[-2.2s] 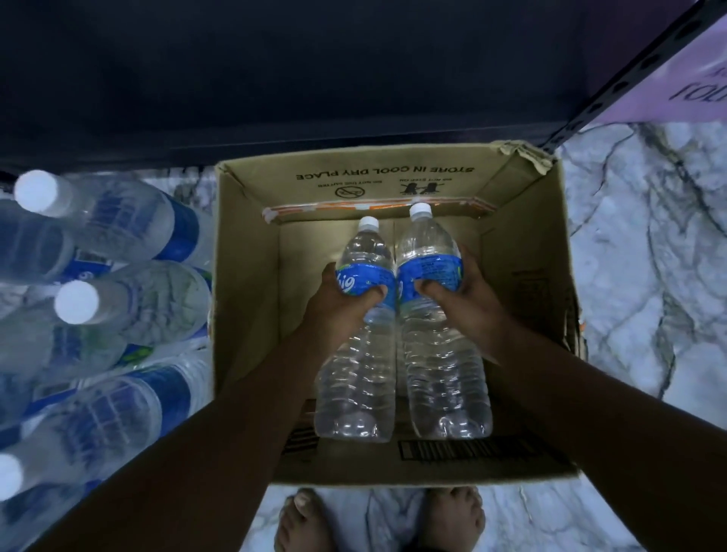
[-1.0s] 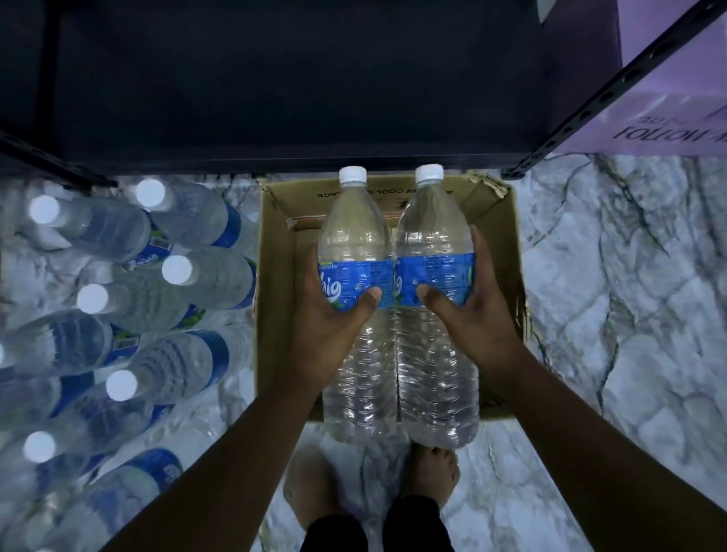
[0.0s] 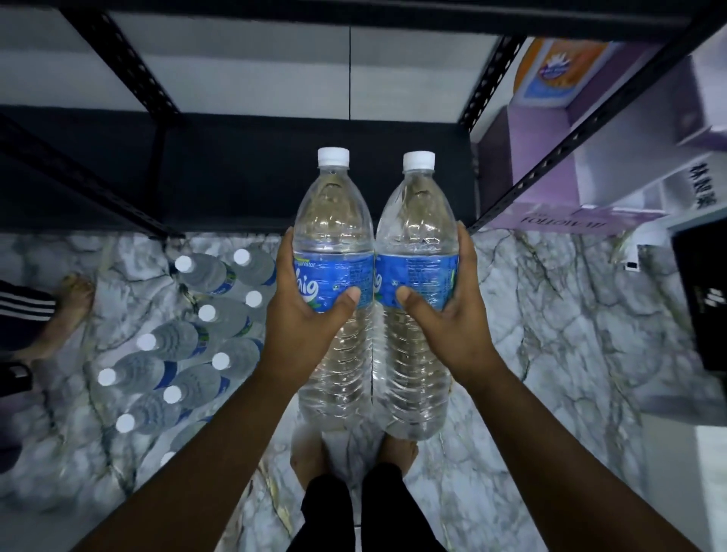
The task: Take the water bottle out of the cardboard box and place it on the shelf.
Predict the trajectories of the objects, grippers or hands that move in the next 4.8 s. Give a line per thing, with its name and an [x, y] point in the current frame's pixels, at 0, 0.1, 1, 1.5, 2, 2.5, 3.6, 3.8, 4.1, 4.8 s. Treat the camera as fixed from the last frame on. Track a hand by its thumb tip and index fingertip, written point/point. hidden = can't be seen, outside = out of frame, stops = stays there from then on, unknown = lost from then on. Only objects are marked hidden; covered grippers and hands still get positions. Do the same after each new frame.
right hand: [401, 290]/[455, 227] [407, 288]/[467, 216] unknown

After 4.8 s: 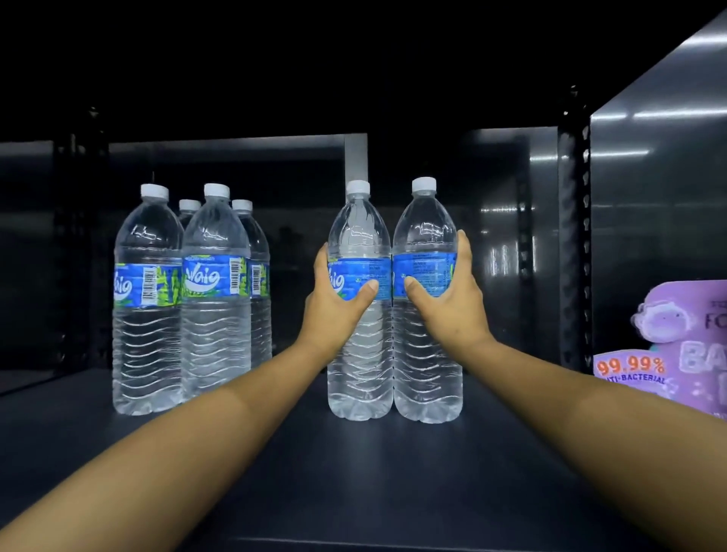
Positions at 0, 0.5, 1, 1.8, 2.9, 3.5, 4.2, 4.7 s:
left hand: [372, 282]/[331, 241] [373, 282]/[338, 245] [375, 281]/[342, 248] [384, 290]/[340, 268] [378, 315]/[340, 287] [377, 316]/[338, 283] stops
right hand: [407, 278]/[462, 228] [401, 278]/[451, 234] [400, 276]/[446, 236] [394, 294]/[445, 254] [404, 319]/[440, 266] [404, 316]/[442, 267] [406, 318]/[447, 263] [405, 318]/[447, 264]

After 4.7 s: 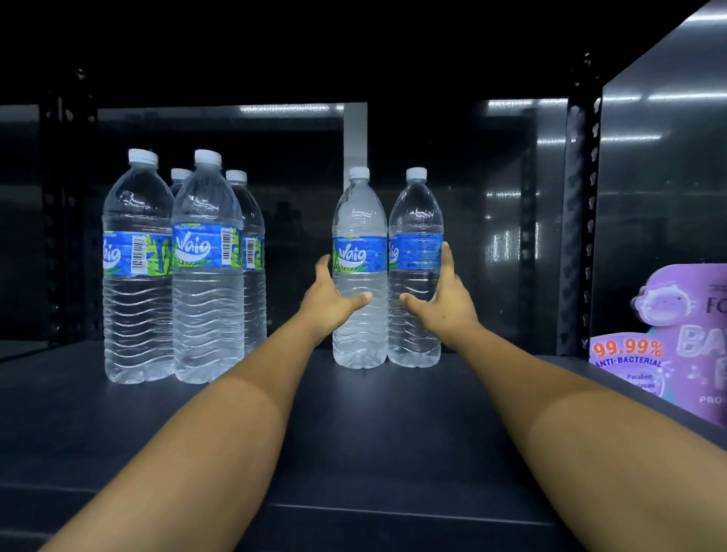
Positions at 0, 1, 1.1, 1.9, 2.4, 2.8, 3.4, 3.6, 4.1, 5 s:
left hand: [373, 296]/[332, 256] [378, 300]/[339, 257] [383, 301]/[341, 254] [374, 322]/[328, 262] [376, 317]/[323, 259] [381, 326]/[324, 261] [366, 331]/[335, 268] [368, 333]/[335, 267] [372, 333]/[334, 270] [366, 342]/[328, 269]
right hand: [401, 295]/[446, 240] [394, 296]/[448, 241] [392, 299]/[447, 241] [396, 301]/[446, 243] [392, 305]/[447, 245] [397, 305]/[445, 250] [403, 314]/[445, 251] [404, 314]/[445, 252] [396, 319]/[445, 255] [398, 334]/[447, 266]

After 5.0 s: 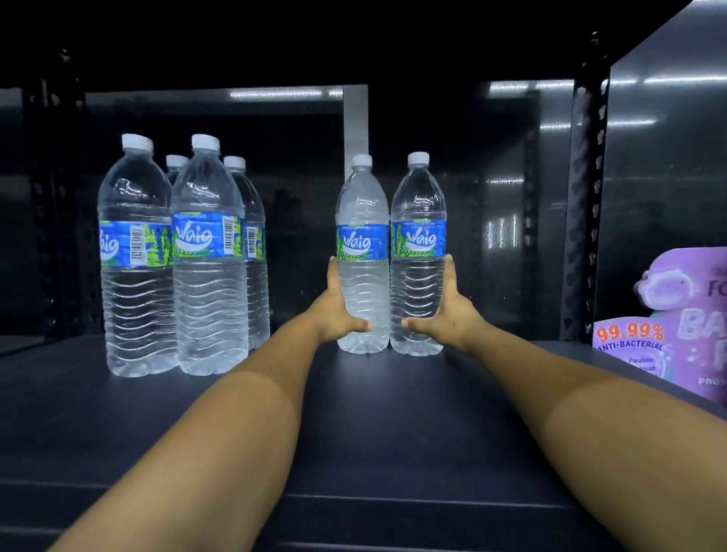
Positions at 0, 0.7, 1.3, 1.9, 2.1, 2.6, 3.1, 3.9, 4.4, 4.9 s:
left hand: [371, 332]/[331, 259] [368, 327]/[328, 258] [366, 314]/[341, 267] [357, 351]/[338, 311] [356, 367]/[337, 332] [337, 392]/[319, 363] [400, 473]/[350, 423] unknown
right hand: [403, 323]/[452, 254] [405, 321]/[450, 256] [408, 315]/[441, 259] [418, 340]/[436, 321] [420, 362]/[440, 332] [422, 395]/[450, 356] [511, 485]/[526, 413] unknown

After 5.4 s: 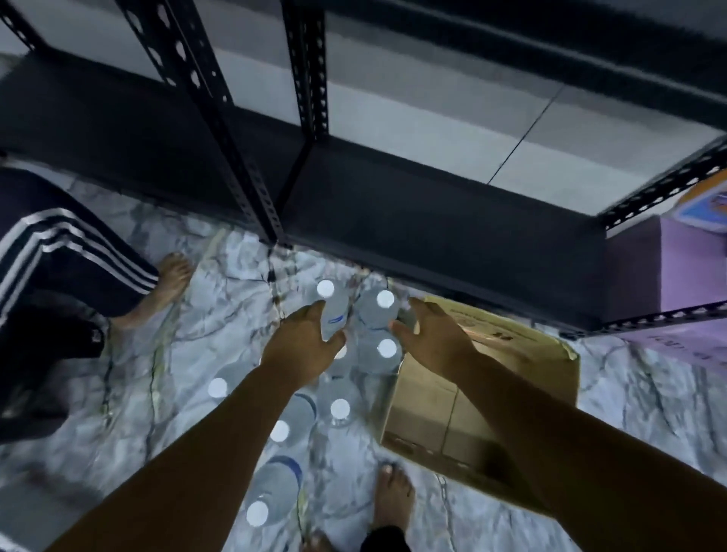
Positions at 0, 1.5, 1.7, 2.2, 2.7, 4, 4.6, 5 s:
clear water bottle with blue label: [331, 308] [334, 295] [335, 285] [336, 277] [330, 277] [330, 281] [328, 267] [325, 262]
clear water bottle with blue label: [377, 308] [368, 289] [370, 284] [371, 278] [365, 280] [376, 275] [376, 263] [384, 257]
left hand: [342, 333]/[325, 302] [344, 294]/[325, 266] [347, 280]/[325, 253] [352, 278]/[330, 246] [346, 280]/[318, 248] [343, 273]/[323, 245] [342, 261]/[318, 222] [338, 254]/[311, 212]
right hand: [391, 323]/[404, 303] [357, 277]/[375, 254] [359, 280]/[378, 251] [358, 274]/[379, 242] [349, 272]/[371, 245] [361, 259]/[381, 238] [359, 252]/[379, 222] [363, 246]/[388, 210]

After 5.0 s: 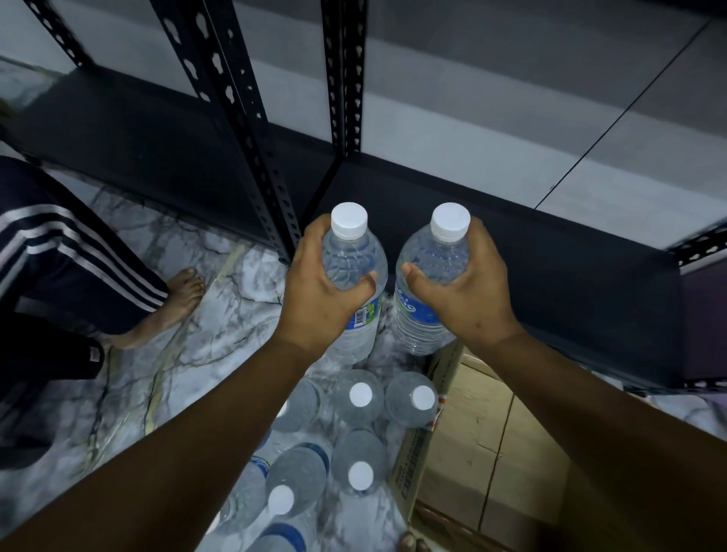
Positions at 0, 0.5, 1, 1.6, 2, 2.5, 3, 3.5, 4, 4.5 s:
clear water bottle with blue label: [353, 285] [347, 273] [445, 276] hidden hidden hidden hidden hidden hidden hidden
clear water bottle with blue label: [431, 282] [481, 279] outside hidden hidden hidden hidden hidden hidden hidden
left hand: [371, 276]/[341, 220] [384, 262]/[336, 164] [507, 251]/[442, 8] unknown
right hand: [404, 266]/[437, 222] [444, 251]/[490, 187] outside unknown

